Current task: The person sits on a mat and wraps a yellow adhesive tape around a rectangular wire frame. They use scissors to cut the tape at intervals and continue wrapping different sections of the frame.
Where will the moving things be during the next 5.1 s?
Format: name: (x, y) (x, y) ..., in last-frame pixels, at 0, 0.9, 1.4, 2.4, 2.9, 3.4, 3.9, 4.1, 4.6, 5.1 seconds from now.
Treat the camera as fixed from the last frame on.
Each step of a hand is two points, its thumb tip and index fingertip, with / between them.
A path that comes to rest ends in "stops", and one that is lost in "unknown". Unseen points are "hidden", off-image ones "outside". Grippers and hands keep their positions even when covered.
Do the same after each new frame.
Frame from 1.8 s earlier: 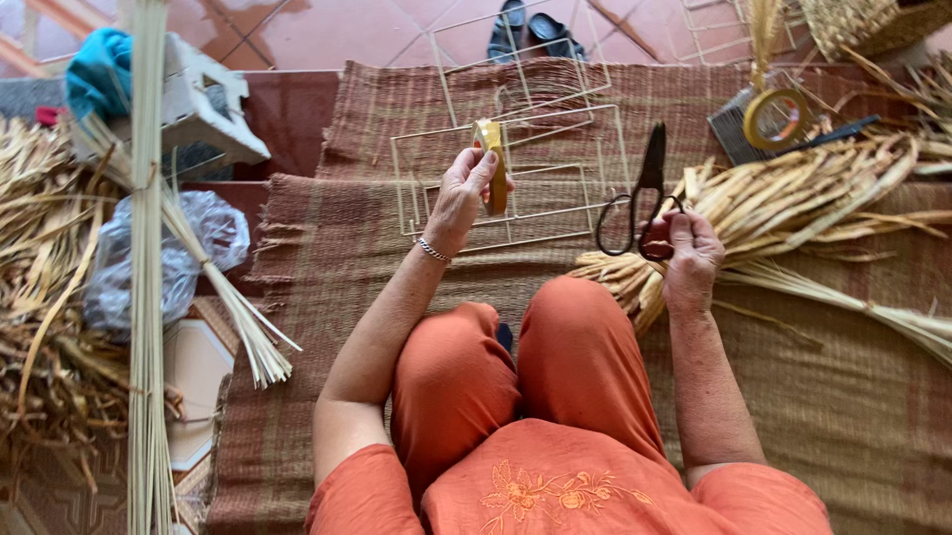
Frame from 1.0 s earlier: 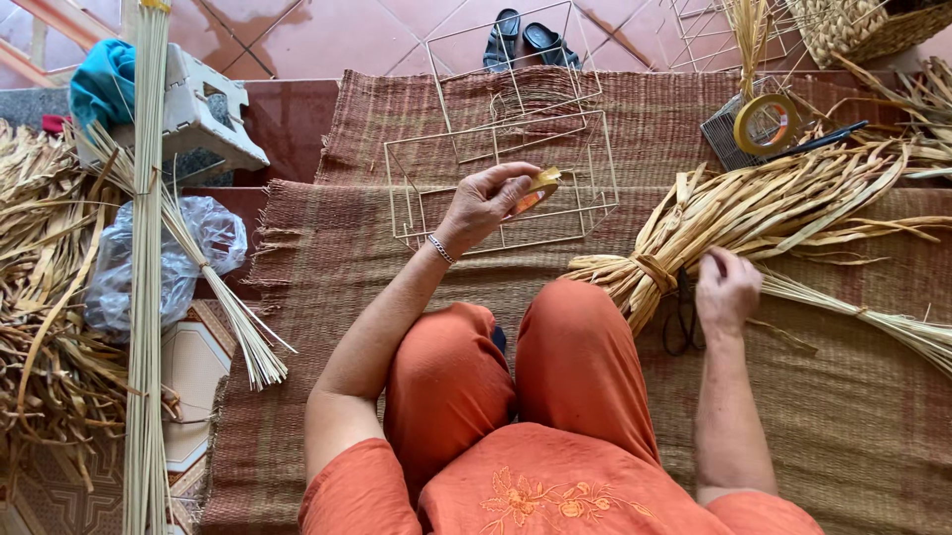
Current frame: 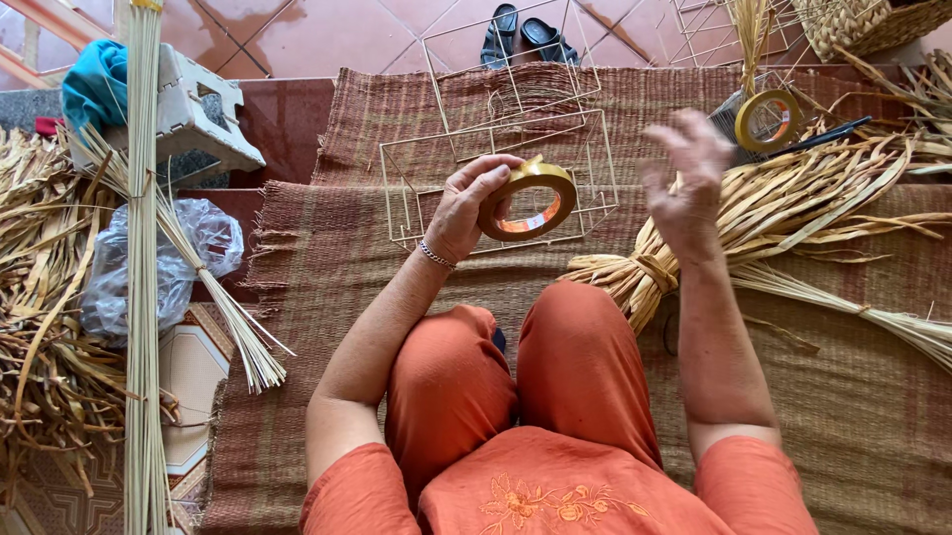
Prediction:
yellow tape roll: (528, 202) (530, 210) (555, 184) (530, 220) (534, 218) (472, 228) (376, 247) (378, 249) (345, 248) (344, 245)
left hand: (502, 171)/(517, 163) (507, 172)/(523, 169) (545, 192)/(556, 174) (544, 196)/(540, 202) (542, 197)/(541, 199) (475, 204)/(477, 207) (406, 230)/(376, 231) (413, 229)/(375, 229) (402, 232)/(406, 228) (416, 228)/(402, 228)
right hand: (645, 161)/(651, 137) (634, 144)/(626, 144) (583, 172)/(582, 177) (634, 190)/(637, 189) (629, 188)/(632, 187) (628, 188)/(642, 181) (630, 181)/(643, 179) (630, 179)/(643, 177) (617, 193)/(606, 190) (538, 208)/(541, 201)

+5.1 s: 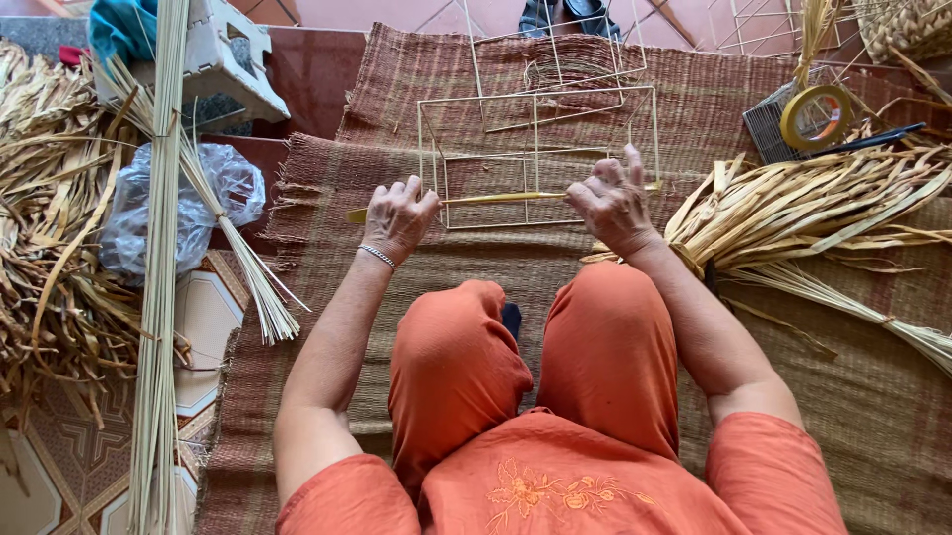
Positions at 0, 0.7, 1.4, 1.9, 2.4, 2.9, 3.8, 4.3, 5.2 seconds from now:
yellow tape roll: (366, 215) (383, 233) (436, 226) (452, 238) (499, 146) (534, 183) (427, 192) hidden hidden
rectangular wire frame: (535, 159) (545, 150) (565, 152) (568, 145) (531, 128) (547, 127) (550, 136) (544, 135) (556, 131)
left hand: (440, 205)/(426, 203) (451, 210)/(448, 208) (443, 242)/(433, 223) (451, 214)/(451, 233) (449, 143)/(472, 153) (523, 155)/(532, 166) (464, 192)/(428, 189) (478, 197)/(461, 193) (488, 195)/(481, 191)
right hand: (568, 195)/(573, 189) (550, 198)/(551, 190) (476, 212)/(478, 209) (458, 202)/(474, 200) (605, 67)/(607, 79) (643, 147)/(650, 143) (649, 142)/(670, 130) (594, 173)/(604, 161) (549, 181)/(551, 172)

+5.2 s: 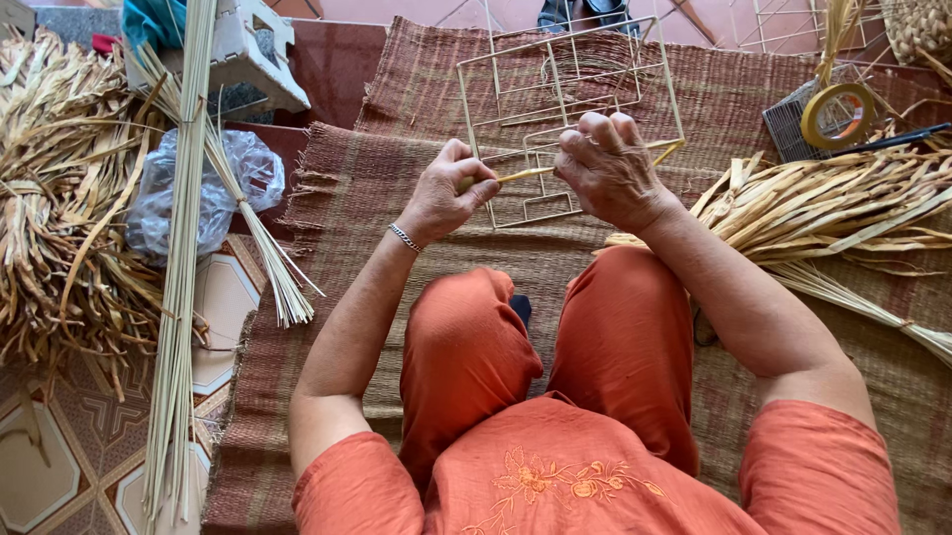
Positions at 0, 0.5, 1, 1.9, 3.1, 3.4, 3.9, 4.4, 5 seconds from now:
yellow tape roll: hidden (479, 183) (461, 198) (504, 141) (419, 202) (421, 193) (389, 199) (388, 203) (416, 201)
rectangular wire frame: (568, 123) (573, 118) (572, 122) (611, 102) (570, 142) (570, 142) (563, 141) (561, 138) (567, 131)
left hand: (499, 187)/(492, 183) (496, 204)/(489, 138) (453, 217)/(458, 172) (485, 161)/(491, 161) (433, 175)/(424, 183) (450, 186)/(413, 185) (448, 181)/(451, 179) (455, 188)/(455, 181) (475, 202)/(472, 201)
right hand: (560, 174)/(562, 165) (531, 172)/(547, 165) (489, 182)/(496, 181) (613, 52)/(619, 70) (676, 160)/(683, 167) (675, 160)/(684, 169) (667, 154)/(674, 151) (643, 162)/(638, 161) (599, 173)/(591, 165)

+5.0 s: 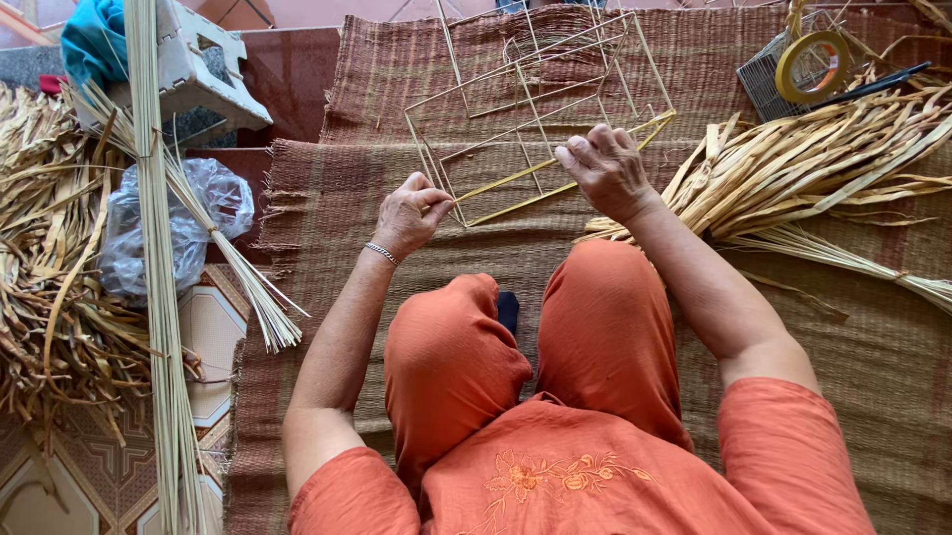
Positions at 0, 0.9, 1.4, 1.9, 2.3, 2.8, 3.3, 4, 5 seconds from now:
yellow tape roll: (392, 211) (437, 204) (434, 212) (458, 182) (512, 149) (443, 171) (392, 171) (347, 173) (423, 191)
rectangular wire frame: (535, 122) (546, 114) (548, 114) (551, 89) (507, 106) (518, 113) (524, 108) (520, 111) (521, 121)
left hand: (452, 205)/(448, 203) (445, 218)/(433, 168) (426, 223)/(420, 206) (442, 171)/(446, 192) (489, 142)/(502, 143) (431, 137)/(439, 152) (426, 154)/(383, 162) (449, 163)/(429, 162) (521, 178)/(504, 179)
right hand: (573, 160)/(564, 153) (467, 193)/(463, 182) (460, 196)/(464, 192) (475, 106)/(484, 110) (622, 96)/(622, 108) (607, 125)/(630, 109) (611, 120)/(634, 104) (551, 141)/(560, 137) (583, 92)/(578, 110)

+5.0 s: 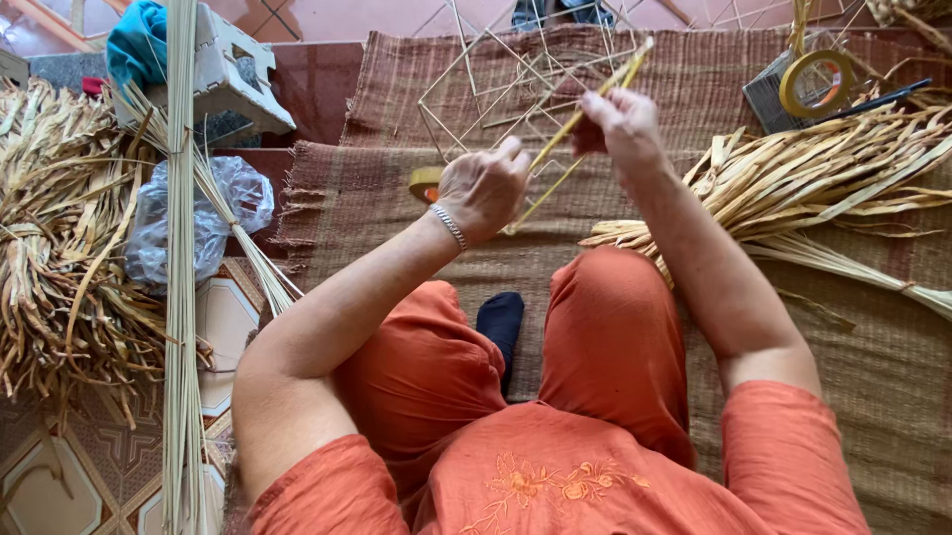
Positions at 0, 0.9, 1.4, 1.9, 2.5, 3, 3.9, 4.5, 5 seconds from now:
yellow tape roll: (431, 184) (604, 208) (586, 203) (560, 183) (488, 168) (438, 159) hidden hidden (599, 218)
rectangular wire frame: (528, 119) (573, 106) (578, 111) (581, 116) (588, 119) (591, 116) (573, 100) (586, 97) (590, 103)
left hand: (527, 174)/(510, 174) (579, 221)/(584, 174) (586, 225)/(595, 200) (577, 190)/(562, 190) (516, 167)/(473, 162) (525, 175)/(527, 171) (550, 184)/(533, 181) (608, 182)/(588, 181) (579, 243)/(581, 222)
right hand: (589, 93)/(583, 110) (636, 131)/(624, 150) (644, 150)/(628, 163) (631, 177)/(629, 176) (638, 183)/(643, 185) (644, 173)/(643, 172) (639, 159)/(647, 153) (613, 179)/(603, 178) (664, 154)/(660, 159)

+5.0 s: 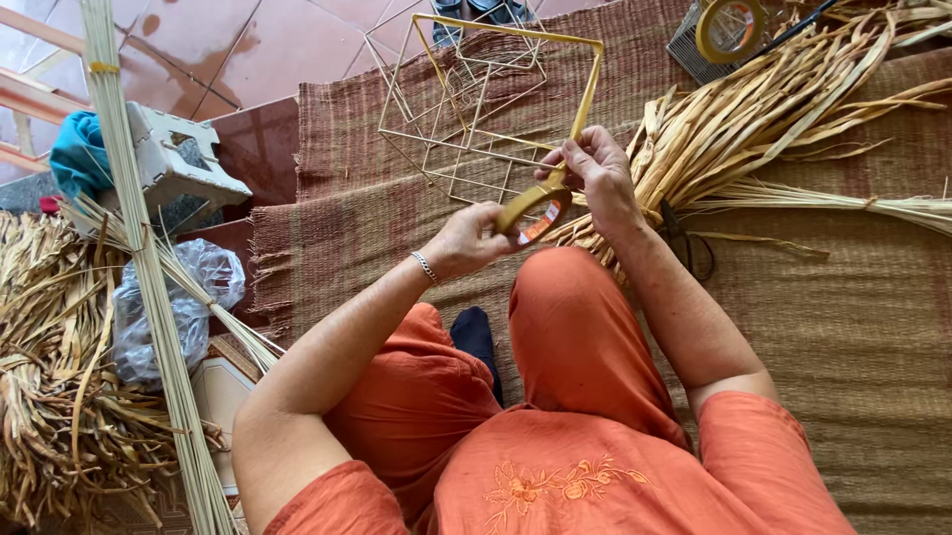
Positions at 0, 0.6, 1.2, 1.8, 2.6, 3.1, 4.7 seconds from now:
yellow tape roll: (534, 215) (509, 189) (432, 197) (377, 206) (343, 202) (356, 189) hidden
rectangular wire frame: (488, 111) (486, 102) (509, 129) (520, 130) (513, 130) (485, 107) (476, 88)
tied bundle of dried water hyacinth stalks: (729, 126) (729, 126) (729, 126) (729, 126) (729, 126) (729, 126) (841, 93)
left hand: (521, 244)/(519, 223) (532, 236)/(508, 215) (440, 175)/(438, 185) (430, 186)/(377, 190) (440, 187)/(421, 187) (445, 179)/(437, 176) (429, 154)/(410, 159)
right hand: (572, 141)/(570, 146) (576, 167)/(574, 155) (603, 162)/(606, 166) (605, 161)/(611, 166) (529, 168)/(542, 162) (541, 126)/(536, 120) (902, 87)/(920, 80)

